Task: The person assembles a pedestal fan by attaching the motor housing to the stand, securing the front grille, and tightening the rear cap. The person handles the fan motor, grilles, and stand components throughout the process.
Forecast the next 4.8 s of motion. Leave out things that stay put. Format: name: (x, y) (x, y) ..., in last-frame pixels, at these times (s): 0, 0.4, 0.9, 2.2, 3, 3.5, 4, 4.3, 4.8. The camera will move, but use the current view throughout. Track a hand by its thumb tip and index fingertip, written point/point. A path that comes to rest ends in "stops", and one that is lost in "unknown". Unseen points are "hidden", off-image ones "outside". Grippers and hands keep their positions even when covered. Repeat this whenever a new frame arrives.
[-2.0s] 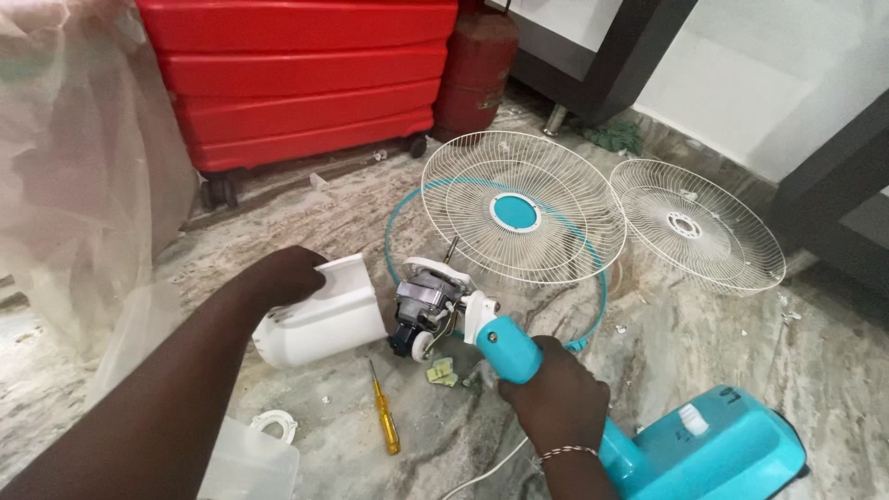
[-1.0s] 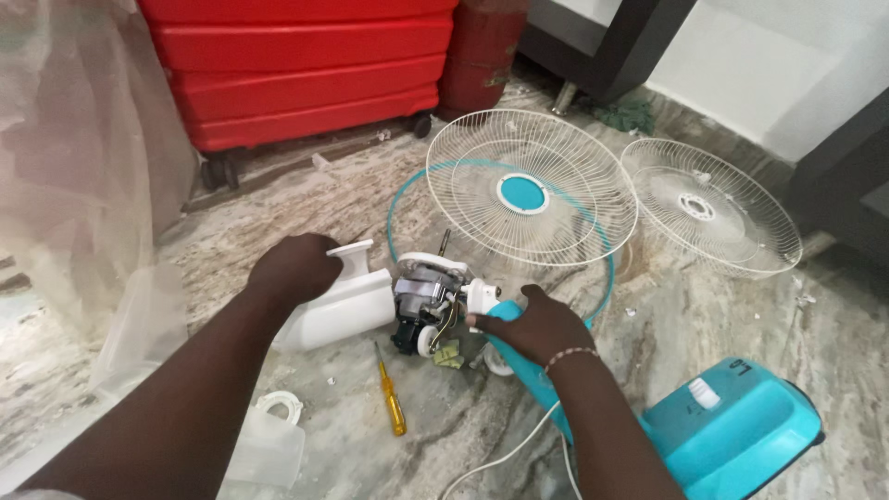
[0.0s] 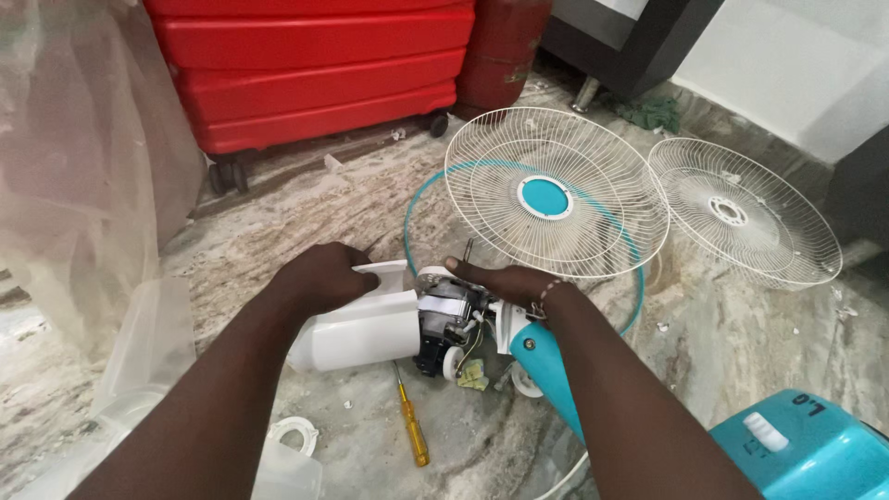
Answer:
white plastic motor housing cover: (361, 329) (363, 327) (414, 292) (468, 318) (458, 323) (457, 316) (450, 315) (447, 329) (443, 340)
teal fan stand with motor: (545, 364) (541, 362) (620, 387) (612, 442) (624, 410) (574, 402) (580, 423) (575, 428) (521, 350)
left hand: (371, 285)/(363, 268) (374, 279)/(368, 268) (392, 260)/(391, 248) (501, 363)/(443, 257) (507, 359)/(430, 261) (497, 338)/(434, 252) (488, 347)/(433, 244) (443, 254)/(440, 250) (452, 248)/(444, 243)
right hand: (450, 270)/(479, 290) (436, 275)/(460, 291) (530, 221)/(568, 261) (496, 244)/(568, 255) (434, 301)/(530, 221) (451, 304)/(522, 227) (492, 343)/(517, 291) (492, 346)/(515, 300) (493, 367)/(518, 310)

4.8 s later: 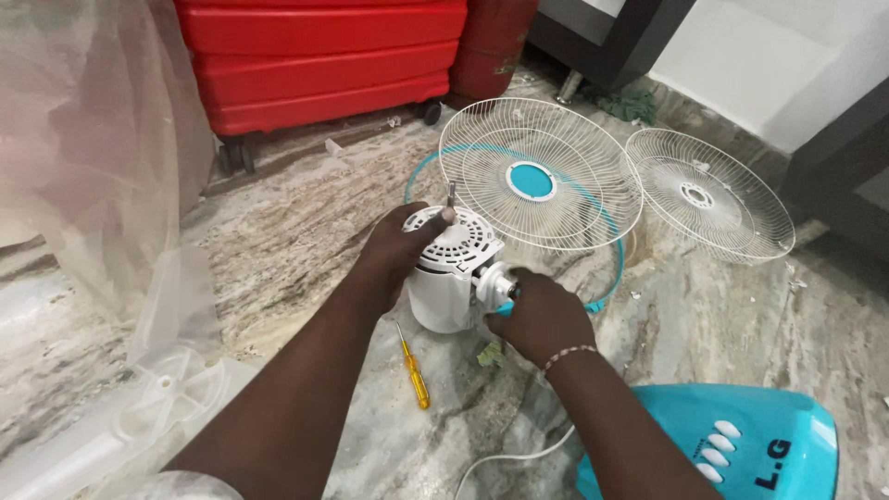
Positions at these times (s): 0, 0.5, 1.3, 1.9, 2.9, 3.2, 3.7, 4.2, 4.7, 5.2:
white plastic motor housing cover: (442, 299) (430, 294) (424, 288) (445, 306) (449, 307) (455, 307) (448, 285) (448, 283) (449, 285) (456, 293)
teal fan stand with motor: (511, 308) (493, 303) (521, 310) (522, 345) (612, 393) (509, 338) (516, 340) (529, 344) (529, 347) (537, 350)
left hand: (452, 215)/(443, 214) (449, 238)/(432, 203) (423, 232)/(389, 202) (463, 257)/(424, 201) (462, 258)/(429, 203) (476, 289)/(414, 205) (481, 306)/(457, 222) (476, 308)/(456, 222) (479, 307)/(454, 220) (483, 305)/(427, 221)
right hand: (486, 324)/(509, 275) (483, 323)/(498, 299) (536, 358)/(541, 318) (536, 397)/(549, 360) (427, 245)/(469, 222) (418, 270)/(474, 231) (421, 272)/(480, 230) (428, 268)/(477, 241) (429, 274)/(480, 233) (437, 285)/(484, 227)

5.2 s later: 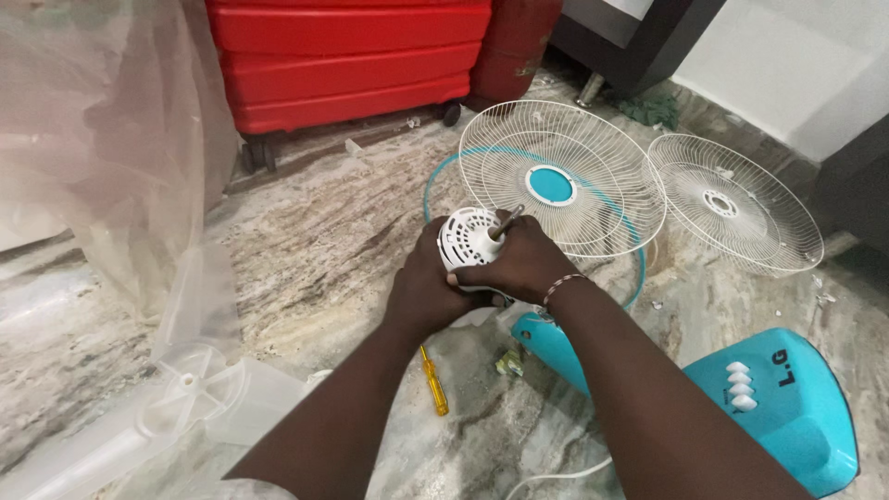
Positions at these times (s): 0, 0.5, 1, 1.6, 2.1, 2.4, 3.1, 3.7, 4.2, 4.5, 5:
white plastic motor housing cover: (474, 294) (480, 302) (492, 305) (492, 306) (497, 305) (496, 313) (484, 300) (484, 315) (477, 316) (474, 317) (467, 322)
teal fan stand with motor: (554, 351) (564, 353) (574, 356) (573, 355) (578, 357) (575, 357) (671, 389) (649, 382) (656, 384) (655, 385) (647, 387)
left hand: (500, 305)/(445, 224) (507, 320)/(448, 228) (506, 326)/(451, 226) (505, 324)/(463, 229) (502, 324)/(464, 232) (502, 329)/(470, 238) (495, 320)/(487, 222) (511, 312)/(490, 216) (508, 305)/(509, 232) (509, 307)/(505, 233) (484, 318)/(494, 244)
right hand: (455, 286)/(500, 229) (465, 296)/(507, 224) (471, 294)/(520, 220) (472, 298)/(515, 220) (475, 302)/(515, 218) (478, 305)/(516, 224) (511, 328)/(541, 246) (511, 313)/(553, 252) (514, 309)/(547, 252) (515, 308)/(544, 254) (499, 326)/(528, 266)

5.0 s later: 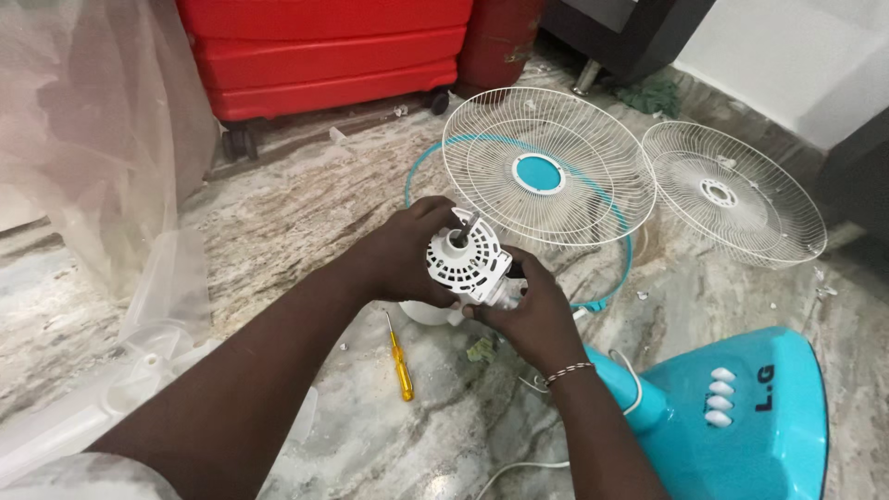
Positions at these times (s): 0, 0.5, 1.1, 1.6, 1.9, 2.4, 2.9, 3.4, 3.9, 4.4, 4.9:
white plastic motor housing cover: (432, 310) (424, 306) (429, 303) (426, 297) (425, 295) (424, 293) (420, 288) (416, 288) stops
teal fan stand with motor: (614, 379) (591, 376) (537, 347) (528, 341) (526, 341) (521, 336) (516, 336) (513, 336) (510, 329) (503, 328) (494, 323)
left hand: (449, 306)/(462, 230) (440, 309)/(469, 206) (438, 301)/(471, 205) (431, 295)/(464, 203) (425, 291)/(462, 199) (421, 287)/(457, 197) (457, 280)/(458, 206) (467, 219)/(465, 210) (453, 194)/(456, 199) (444, 196)/(447, 202) (442, 196)/(445, 200)
right hand: (465, 315)/(499, 253) (455, 311)/(497, 265) (508, 269)/(496, 264) (494, 263)/(497, 258) (488, 263)/(491, 254) (485, 262)/(487, 245) (483, 261)/(484, 246) (478, 257)/(478, 245) (470, 250)/(473, 241) (463, 250)/(463, 242) (460, 247)/(461, 237)

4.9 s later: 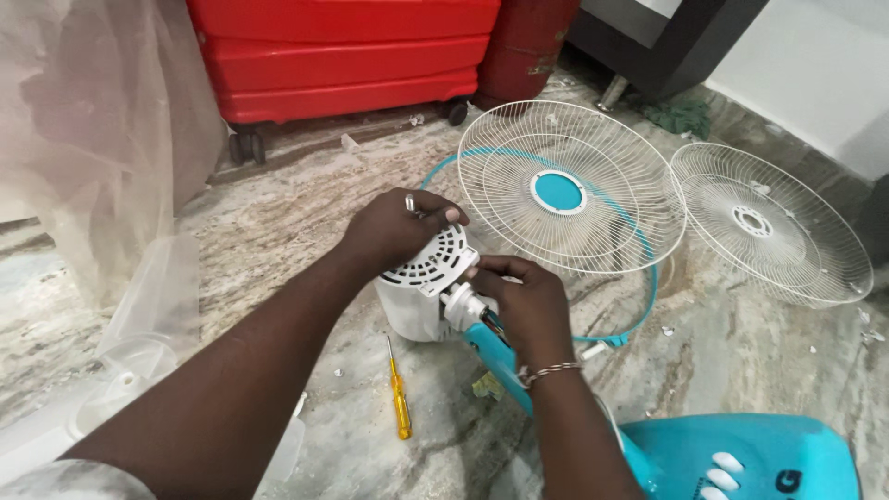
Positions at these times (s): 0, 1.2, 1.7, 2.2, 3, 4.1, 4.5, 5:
white plastic motor housing cover: (414, 311) (417, 326) (416, 323) (422, 324) (428, 327) (423, 326) (426, 329) (421, 334)
teal fan stand with motor: (501, 361) (605, 437) (598, 423) (605, 422) (618, 425) stops
left hand: (453, 218)/(456, 222) (464, 272)/(471, 226) (434, 218)/(447, 243) (430, 222)/(449, 236) (435, 223)/(448, 240) (451, 220)/(461, 240) (442, 222)/(450, 232) (436, 225)/(445, 240)
right hand: (470, 275)/(471, 263) (480, 281)/(490, 276) (483, 263)/(478, 255) (470, 228)/(470, 249) (470, 229)/(476, 241) (472, 235)/(471, 249) (457, 226)/(472, 242) (458, 221)/(471, 251)

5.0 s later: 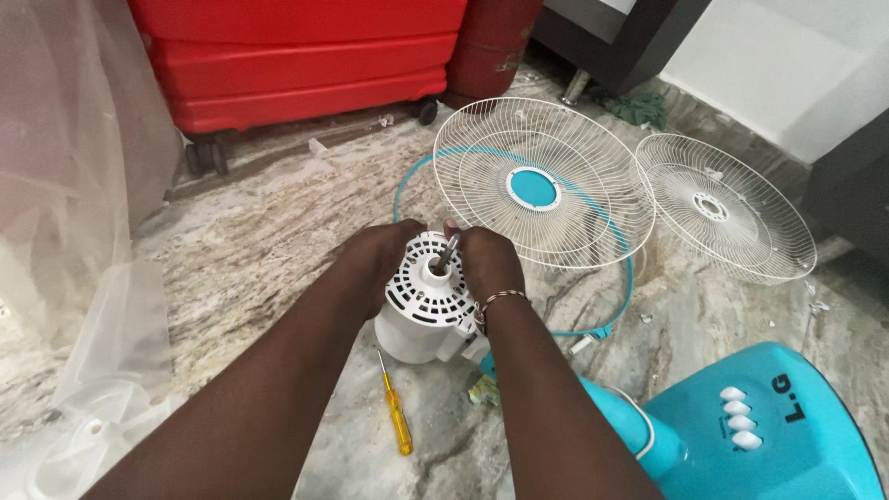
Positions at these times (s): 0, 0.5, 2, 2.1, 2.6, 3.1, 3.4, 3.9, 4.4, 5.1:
white plastic motor housing cover: (415, 337) (420, 336) (416, 356) (421, 360) (421, 366) (424, 357) (416, 352) stops
teal fan stand with motor: (607, 412) (613, 414) (612, 427) (610, 425) (612, 434) (526, 396) (524, 395) (528, 391) (531, 395) (523, 386)
left hand: (423, 229)/(433, 243) (394, 272)/(414, 260) (416, 244)/(432, 259) (415, 240)/(431, 257) (418, 247)/(435, 264) (445, 242)/(448, 266) (450, 253)/(455, 261) (444, 248)/(447, 257) (446, 249)/(447, 260) (432, 247)/(435, 255)
right hand: (444, 223)/(458, 251) (456, 226)/(461, 255) (465, 255)/(452, 257) (461, 255)/(449, 258) (456, 251)/(449, 267) (458, 299)/(455, 279) (462, 302)/(456, 286) (478, 304)/(465, 282) (487, 289)/(469, 285) (475, 286)/(460, 279)

